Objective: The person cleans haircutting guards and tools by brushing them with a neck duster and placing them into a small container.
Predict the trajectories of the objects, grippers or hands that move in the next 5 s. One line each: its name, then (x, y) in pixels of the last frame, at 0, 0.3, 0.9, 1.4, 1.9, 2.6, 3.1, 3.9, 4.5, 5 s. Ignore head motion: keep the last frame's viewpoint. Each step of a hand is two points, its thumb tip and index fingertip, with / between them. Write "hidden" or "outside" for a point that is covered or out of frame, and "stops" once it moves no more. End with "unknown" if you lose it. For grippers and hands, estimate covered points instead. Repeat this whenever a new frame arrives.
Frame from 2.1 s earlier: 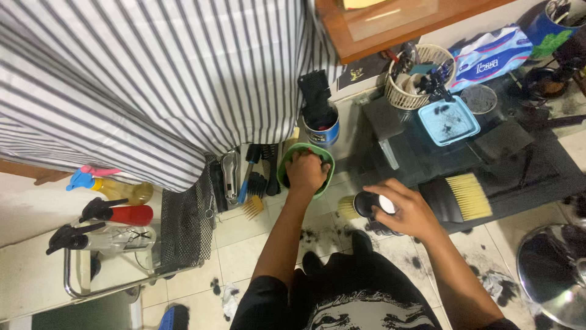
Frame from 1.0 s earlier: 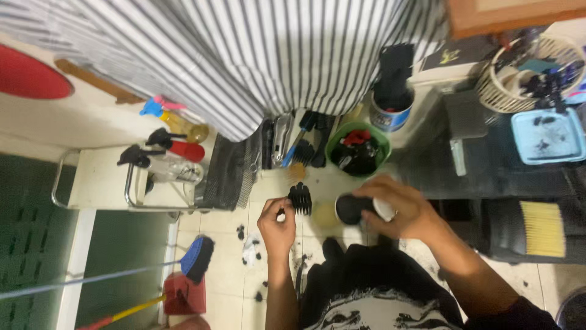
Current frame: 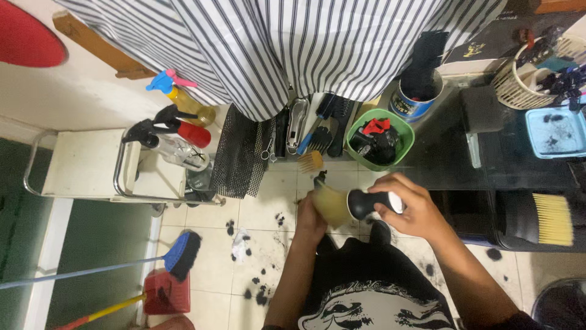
round neck duster with black and white handle: (357, 204) (358, 173) (355, 204) (427, 185) (442, 184) (446, 177) (355, 214) (333, 209) (348, 175) (371, 198)
black long-toothed clipper guard: (320, 182) (285, 176) (289, 170) stops
black clipper guard with metal tab: hidden hidden hidden hidden hidden (360, 144) (296, 195) (285, 201) (300, 186) (323, 173)
left hand: (314, 194)/(324, 191) (276, 182)/(280, 180) (282, 173)/(274, 173) (373, 139)/(371, 135) (374, 154)/(365, 152) (361, 145)/(352, 144) (290, 197)/(286, 197) (278, 205)/(279, 205) (294, 190)/(293, 192) (318, 176)/(315, 178)
right hand: (375, 206)/(373, 190) (361, 188)/(361, 171) (363, 210)/(355, 192) (444, 191)/(448, 170) (455, 191)/(461, 170) (465, 184)/(474, 163) (367, 213)/(359, 193) (344, 215)/(339, 196) (358, 191)/(360, 173) (376, 206)/(373, 185)

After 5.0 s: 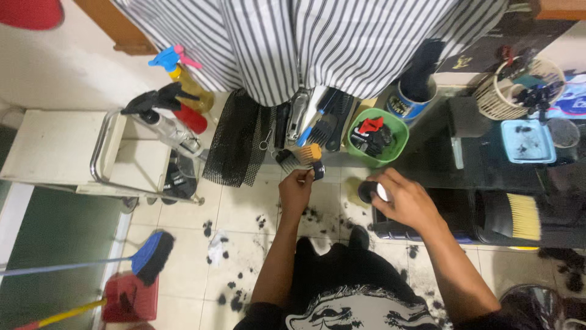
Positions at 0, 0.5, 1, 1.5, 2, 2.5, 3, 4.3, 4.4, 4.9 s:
round neck duster with black and white handle: (367, 192) (374, 210) (356, 167) (382, 184) (402, 191) (434, 181) (434, 181) (378, 207) (369, 195) (345, 203)
black clipper guard with metal tab: (317, 171) (322, 187) (303, 181) (323, 165) (326, 162) hidden hidden (337, 164) stops
red clipper guard: (368, 126) (368, 126) (368, 126) (368, 126) (368, 126) hidden hidden (336, 174) (327, 178) (313, 181)
left hand: (312, 173)/(308, 174) (319, 186)/(325, 181) (299, 183)/(301, 180) (318, 166)/(315, 168) (322, 165)/(315, 168) (368, 139)/(366, 131) (351, 140)/(360, 136) (324, 174)/(317, 180) (315, 180)/(310, 186) (305, 186)/(299, 192)
right hand: (372, 199)/(370, 179) (385, 199)/(381, 182) (363, 183)/(367, 168) (381, 198)/(387, 185) (398, 203)/(408, 194) (443, 183)/(444, 175) (442, 185)/(444, 174) (386, 208)/(386, 198) (378, 202)/(382, 194) (356, 207)/(353, 197)

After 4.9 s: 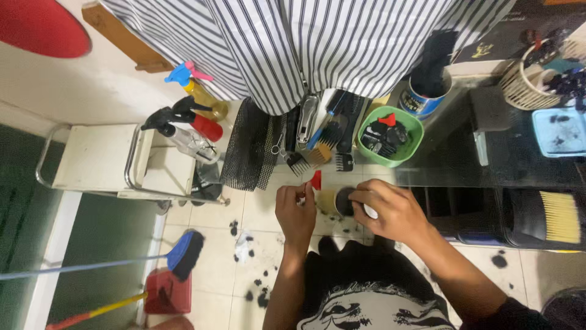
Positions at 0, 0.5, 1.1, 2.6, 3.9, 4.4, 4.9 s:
round neck duster with black and white handle: (345, 202) (343, 202) (338, 212) (342, 189) (360, 193) (350, 176) (341, 197)
left hand: (310, 185)/(304, 191) (309, 183)/(304, 191) (309, 182)/(305, 191) (312, 183)/(308, 189) (305, 185)/(302, 192) (305, 175)/(302, 183) (306, 173)/(301, 180)
right hand: (357, 205)/(353, 195) (351, 204)/(351, 198) (346, 212)/(345, 206) (342, 207)/(355, 193) (359, 201)/(366, 184) (352, 191)/(360, 177) (347, 215)/(349, 203)

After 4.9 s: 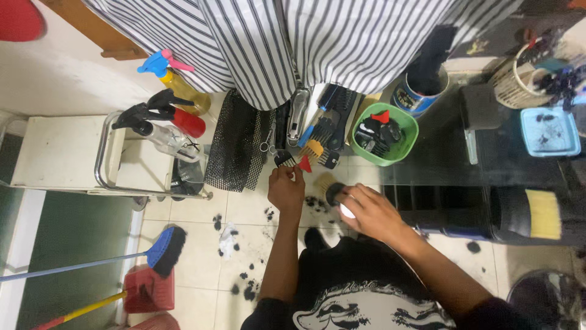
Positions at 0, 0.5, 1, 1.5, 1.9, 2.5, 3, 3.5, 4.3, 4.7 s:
round neck duster with black and white handle: (335, 193) (373, 188) (436, 181) (454, 178) (455, 175) (424, 179) (376, 214) (363, 241) (375, 217) (426, 196)
small black clipper guard: hidden hidden hidden hidden hidden (339, 187) (317, 206) (313, 228) (319, 207) (325, 178)
left hand: (297, 166)/(292, 174) (296, 164)/(290, 166) (334, 147)/(326, 146) (357, 123)/(356, 120) (374, 122)/(371, 119) (338, 189)/(340, 184) (303, 213)/(308, 209) (305, 228)/(311, 223) (310, 209)/(316, 204) (317, 183)/(319, 181)
right hand: (341, 211)/(344, 199) (373, 193)/(376, 184) (452, 181)/(459, 173) (464, 177)/(472, 167) (463, 175)/(472, 164) (447, 180)/(462, 169) (386, 210)/(393, 205) (379, 222)/(379, 218) (391, 204)/(394, 200) (444, 185)/(448, 181)

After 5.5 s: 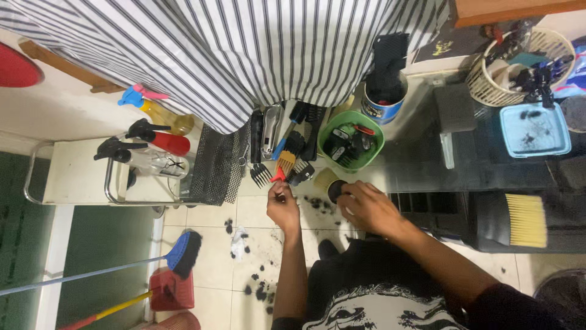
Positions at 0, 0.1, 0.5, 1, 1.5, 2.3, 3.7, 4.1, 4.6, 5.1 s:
round neck duster with black and white handle: (336, 190) (340, 189) (377, 199) (421, 188) (425, 181) (408, 176) (413, 191) (427, 178) (424, 173) (424, 171)
small black clipper guard: (280, 196) (283, 196) (298, 173) (298, 170) stops
red clipper guard: (364, 129) (364, 129) (364, 129) (364, 129) (356, 153) (343, 192) (307, 173) hidden hidden hidden
left hand: (284, 184)/(281, 181) (287, 184)/(279, 181) (302, 180)/(292, 175) (301, 174)/(292, 170) (348, 129)/(352, 127) (322, 195)/(335, 184) (298, 180)/(301, 172) (306, 182)/(306, 171) (343, 155)/(342, 121) (351, 158)/(355, 131)
right hand: (343, 205)/(341, 199) (347, 206)/(347, 199) (377, 204)/(387, 200) (432, 176)/(438, 173) (440, 166)/(444, 164) (438, 167)/(441, 167) (437, 185)/(439, 183) (450, 165)/(454, 163) (445, 160)/(448, 157) (440, 159)/(445, 155)

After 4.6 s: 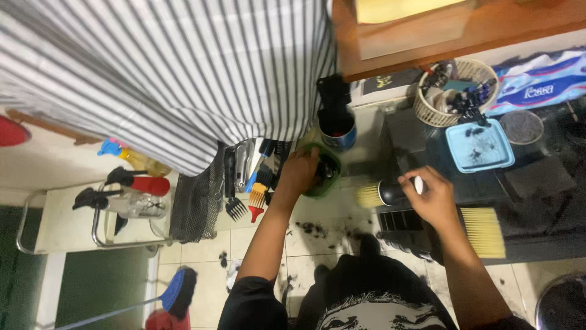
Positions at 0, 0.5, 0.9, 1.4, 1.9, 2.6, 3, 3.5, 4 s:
round neck duster with black and white handle: (388, 192) (387, 190) (386, 191) (391, 196) (302, 240) (265, 279) (270, 280) (269, 284) (279, 281)
black clipper guard with silver edge: hidden hidden hidden (306, 185) (282, 263) (255, 281) (257, 278) (254, 261) (258, 254)
left hand: (318, 179)/(313, 148) (324, 182)/(324, 156) (322, 180)/(324, 160) (309, 200)/(300, 173) (283, 279)/(270, 248) (263, 293)/(245, 265) (264, 290)/(245, 267) (247, 276)/(257, 264) (251, 259)/(258, 260)
right hand: (404, 179)/(407, 175) (400, 178)/(405, 174) (398, 180)/(403, 176) (407, 184)/(412, 181) (315, 229)/(317, 226) (273, 267)/(276, 262) (276, 273)/(280, 271) (277, 269)/(280, 267) (281, 273)/(285, 270)

